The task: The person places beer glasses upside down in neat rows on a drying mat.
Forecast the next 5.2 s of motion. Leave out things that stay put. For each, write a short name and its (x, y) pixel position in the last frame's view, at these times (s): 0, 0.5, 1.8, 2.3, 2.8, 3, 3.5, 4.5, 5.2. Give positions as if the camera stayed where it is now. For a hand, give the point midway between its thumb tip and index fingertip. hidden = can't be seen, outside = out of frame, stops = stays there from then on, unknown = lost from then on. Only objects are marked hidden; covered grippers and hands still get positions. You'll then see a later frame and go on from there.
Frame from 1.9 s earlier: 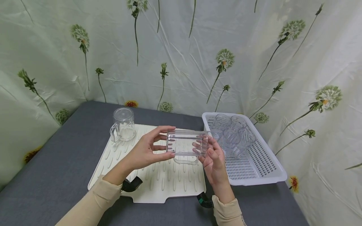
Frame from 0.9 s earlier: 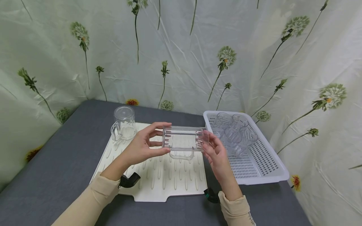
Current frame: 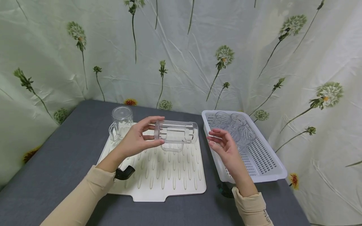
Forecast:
clear beer glass with handle: (176, 132) (173, 128) (168, 121) (165, 120) (163, 119) (162, 119) (161, 120) (158, 120) (159, 123)
left hand: (162, 131) (161, 127) (157, 118) stops
right hand: (210, 137) (216, 137) (235, 137) (238, 136) (238, 135) (238, 136) (238, 135) (234, 134) (235, 137)

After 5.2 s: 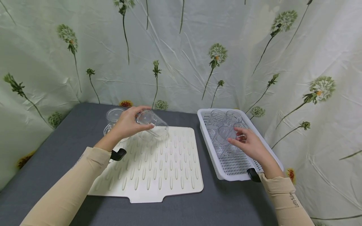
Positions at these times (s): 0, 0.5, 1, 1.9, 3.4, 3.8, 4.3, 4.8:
left hand: (150, 117) (150, 118) (152, 120) (156, 119) stops

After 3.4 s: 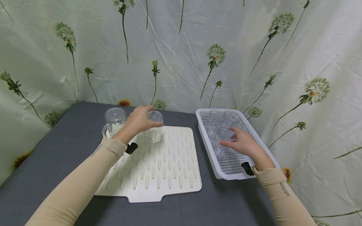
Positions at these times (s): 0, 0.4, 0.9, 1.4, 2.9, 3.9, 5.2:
clear beer glass with handle: (222, 139) (222, 139) (221, 139) (222, 140) (227, 141) (230, 136) (217, 128)
left hand: (157, 117) (157, 117) (156, 117) (155, 116) (148, 123) (151, 132) (152, 129)
right hand: (224, 136) (223, 136) (224, 138) (224, 138) (233, 138) (244, 133) (233, 128)

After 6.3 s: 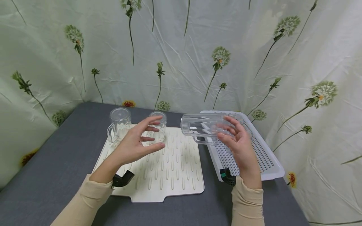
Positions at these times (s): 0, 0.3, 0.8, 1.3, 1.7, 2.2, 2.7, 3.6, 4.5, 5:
clear beer glass with handle: (204, 125) (199, 126) (193, 127) (186, 128) (181, 130) (179, 131) (181, 131) (181, 132) (183, 132) (184, 130)
left hand: (162, 131) (163, 132) (163, 132) (164, 133) (165, 134) (165, 133) (165, 134) (163, 133) (167, 132) (171, 128)
right hand: (220, 126) (215, 126) (210, 127) (205, 128) (199, 129) (196, 129) (198, 129) (198, 131) (206, 128) (212, 127)

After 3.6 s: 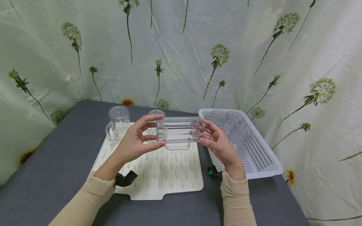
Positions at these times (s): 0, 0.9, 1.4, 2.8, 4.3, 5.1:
clear beer glass with handle: (179, 130) (182, 131) (183, 128) (183, 124) stops
left hand: (162, 131) (166, 130) (169, 127) (175, 121) (177, 118) (178, 118)
right hand: (197, 129) (205, 126) (211, 125) (221, 124) (227, 124) (229, 123)

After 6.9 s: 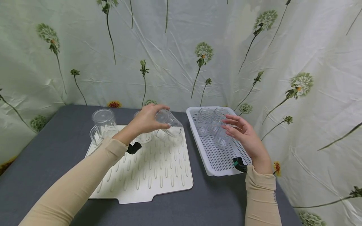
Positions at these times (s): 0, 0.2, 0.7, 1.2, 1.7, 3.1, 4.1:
left hand: (168, 117) (168, 117) (168, 117) (170, 118) (173, 118) (177, 118) (177, 118)
right hand: (225, 123) (226, 122) (230, 121) (235, 119) (237, 118) (233, 119) (231, 122)

